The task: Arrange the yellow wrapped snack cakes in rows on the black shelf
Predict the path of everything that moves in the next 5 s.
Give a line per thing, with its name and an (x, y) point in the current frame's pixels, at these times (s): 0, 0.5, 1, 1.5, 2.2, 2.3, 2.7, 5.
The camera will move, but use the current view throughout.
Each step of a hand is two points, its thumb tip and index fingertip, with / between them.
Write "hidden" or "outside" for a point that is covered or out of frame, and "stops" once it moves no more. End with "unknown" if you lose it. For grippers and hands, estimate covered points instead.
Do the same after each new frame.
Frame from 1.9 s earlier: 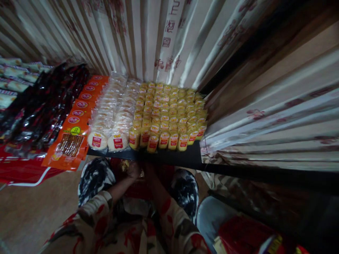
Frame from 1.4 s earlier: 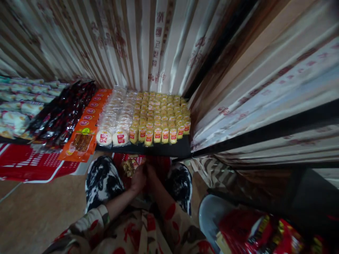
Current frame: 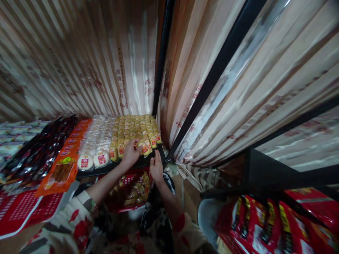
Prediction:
yellow wrapped snack cake: (142, 147) (154, 136) (158, 137) stops
left hand: (141, 147)/(140, 142) (153, 137)/(154, 132) (158, 137)/(159, 133) (159, 139)/(160, 136) (157, 138)/(158, 134) (157, 137)/(158, 134) (158, 139)/(159, 135) (123, 193)/(124, 191)
right hand: (153, 158)/(155, 150) (148, 150)/(151, 143) (148, 151)/(149, 144) (148, 152)/(149, 145) (155, 152)/(157, 142) (155, 152)/(157, 141) (155, 149)/(157, 142) (130, 189)/(128, 192)

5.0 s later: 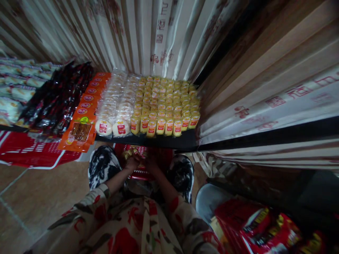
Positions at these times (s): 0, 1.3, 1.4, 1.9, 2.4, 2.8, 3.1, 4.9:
yellow wrapped snack cake: hidden (159, 152) (162, 148) (186, 130) (195, 126) (197, 125) (195, 123) (194, 124)
left hand: (138, 162)/(140, 161) (157, 155)/(155, 144) (161, 152)/(162, 142) (187, 132)/(193, 123) (199, 126)/(205, 125) (201, 125)/(206, 123) (198, 126)/(203, 123) unknown
right hand: (146, 162)/(143, 163) (169, 159)/(169, 155) (172, 159)/(174, 152) (182, 153)/(186, 140) (186, 145)/(194, 133) (187, 143)/(197, 130) (186, 142)/(194, 130) (155, 160)/(152, 158)

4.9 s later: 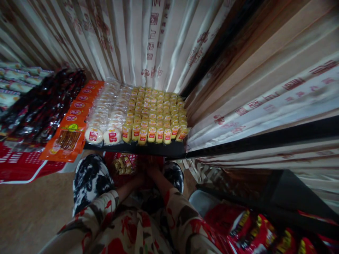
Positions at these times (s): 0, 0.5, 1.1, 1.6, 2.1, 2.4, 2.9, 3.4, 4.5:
yellow wrapped snack cake: hidden hidden (151, 167) (167, 151) (179, 143) (179, 139) (176, 137) stops
right hand: (146, 167)/(143, 166) (150, 167)/(149, 167) (155, 169)/(154, 167) (167, 161)/(171, 150) (176, 149)/(183, 141) (178, 144)/(184, 138) (176, 142)/(177, 140) (174, 143)/(175, 140) (177, 145)/(179, 136)

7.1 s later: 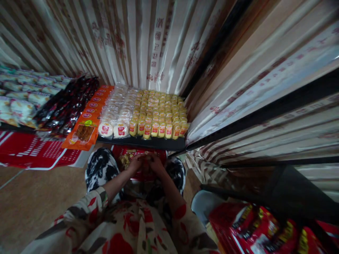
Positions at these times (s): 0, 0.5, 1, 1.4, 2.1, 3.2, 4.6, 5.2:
yellow wrapped snack cake: (145, 158) (149, 158) (154, 155) (163, 147) (184, 135) stops
left hand: (143, 161)/(147, 156) (145, 162)/(145, 160) (150, 157)/(150, 154) (161, 148)/(163, 141) (186, 136)/(189, 133) (185, 137)/(192, 131) unknown
right hand: (149, 161)/(146, 155) (154, 158)/(155, 155) (160, 160)/(162, 151) (166, 158)/(170, 148) (174, 151)/(183, 141) (174, 147)/(179, 137) unknown

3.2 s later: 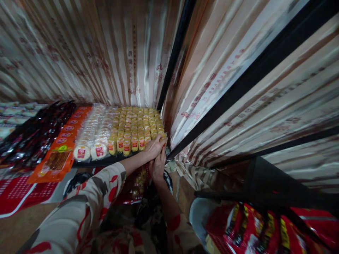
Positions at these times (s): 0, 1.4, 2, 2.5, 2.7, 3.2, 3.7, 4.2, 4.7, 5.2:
yellow wrapped snack cake: hidden hidden hidden (132, 176) (134, 177) (135, 170) (147, 164) (148, 157) (149, 148) (148, 146)

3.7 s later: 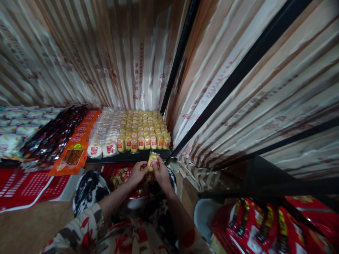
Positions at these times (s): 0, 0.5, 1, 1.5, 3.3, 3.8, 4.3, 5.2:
yellow wrapped snack cake: (153, 161) (153, 154) (154, 146) stops
left hand: (149, 167)/(149, 164) (153, 155)/(153, 153) (153, 148)/(153, 146) (151, 150)/(151, 147) unknown
right hand: (154, 162)/(153, 158) (157, 156)/(159, 148) (157, 157)/(156, 148) (156, 156)/(155, 148) unknown

